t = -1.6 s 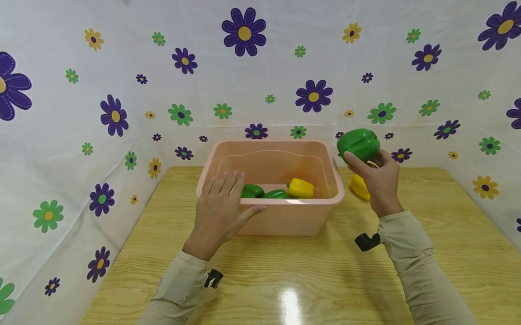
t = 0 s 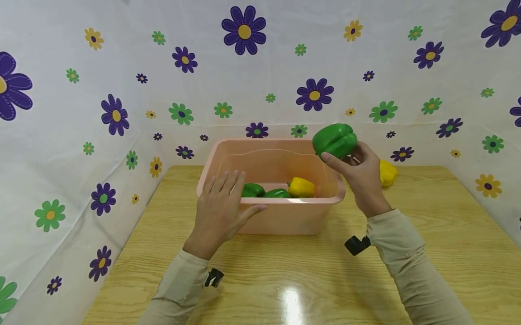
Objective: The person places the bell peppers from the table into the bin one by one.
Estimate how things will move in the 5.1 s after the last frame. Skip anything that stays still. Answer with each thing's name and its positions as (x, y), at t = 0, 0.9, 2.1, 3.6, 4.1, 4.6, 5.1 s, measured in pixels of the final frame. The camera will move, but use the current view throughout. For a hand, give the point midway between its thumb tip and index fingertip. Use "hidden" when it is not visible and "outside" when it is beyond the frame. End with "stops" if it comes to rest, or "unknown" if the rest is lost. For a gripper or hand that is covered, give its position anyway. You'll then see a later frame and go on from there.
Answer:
green bell pepper: (335, 141) (328, 144) (269, 184) stops
right hand: (321, 147) (316, 149) (343, 140) (367, 169) (364, 176) (360, 178) (360, 179)

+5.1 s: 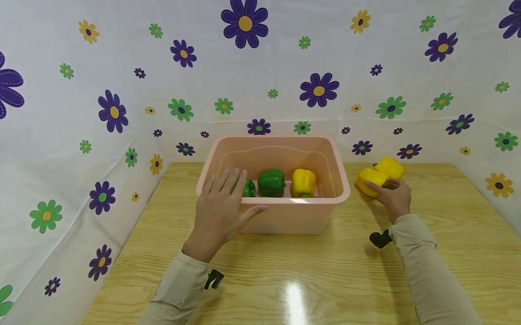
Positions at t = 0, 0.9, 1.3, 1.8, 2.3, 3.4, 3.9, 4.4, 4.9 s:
yellow bell pepper: (372, 181) (374, 182) (373, 172) (371, 158) (365, 148) (344, 139) (339, 138) (334, 142) (331, 144)
right hand: (365, 177) (366, 178) (366, 169) (363, 157) (356, 149) (338, 141) (333, 141) (329, 143) (328, 145)

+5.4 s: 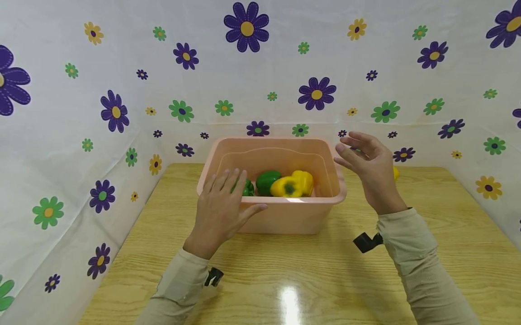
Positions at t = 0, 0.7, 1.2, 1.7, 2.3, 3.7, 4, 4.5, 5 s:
yellow bell pepper: (396, 172) (396, 172) (396, 172) (396, 172) (377, 166) stops
right hand: (329, 143) (341, 137) (367, 132) (381, 146) (374, 167) (371, 168) stops

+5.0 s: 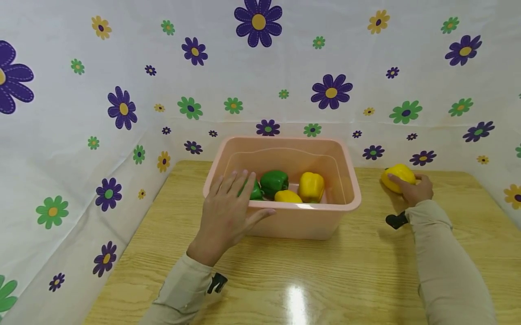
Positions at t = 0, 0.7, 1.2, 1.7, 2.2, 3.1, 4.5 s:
yellow bell pepper: (398, 178) (401, 181) (404, 172) (405, 159) (398, 144) (369, 133) (327, 194)
right hand: (387, 174) (389, 176) (391, 167) (392, 156) (386, 142) (359, 132) (344, 139)

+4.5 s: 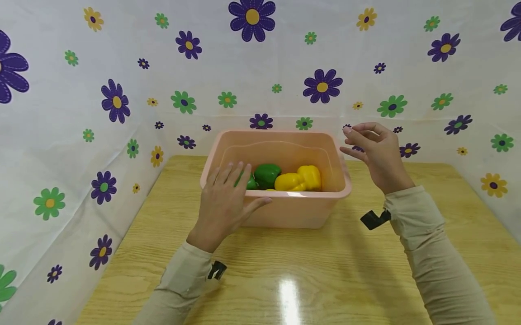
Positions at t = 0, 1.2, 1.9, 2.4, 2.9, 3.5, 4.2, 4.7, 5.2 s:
pink plastic bin: (275, 179) (291, 182) (310, 182) stops
left hand: (252, 180) (228, 155) (245, 157) unknown
right hand: (334, 132) (334, 156) (352, 157) stops

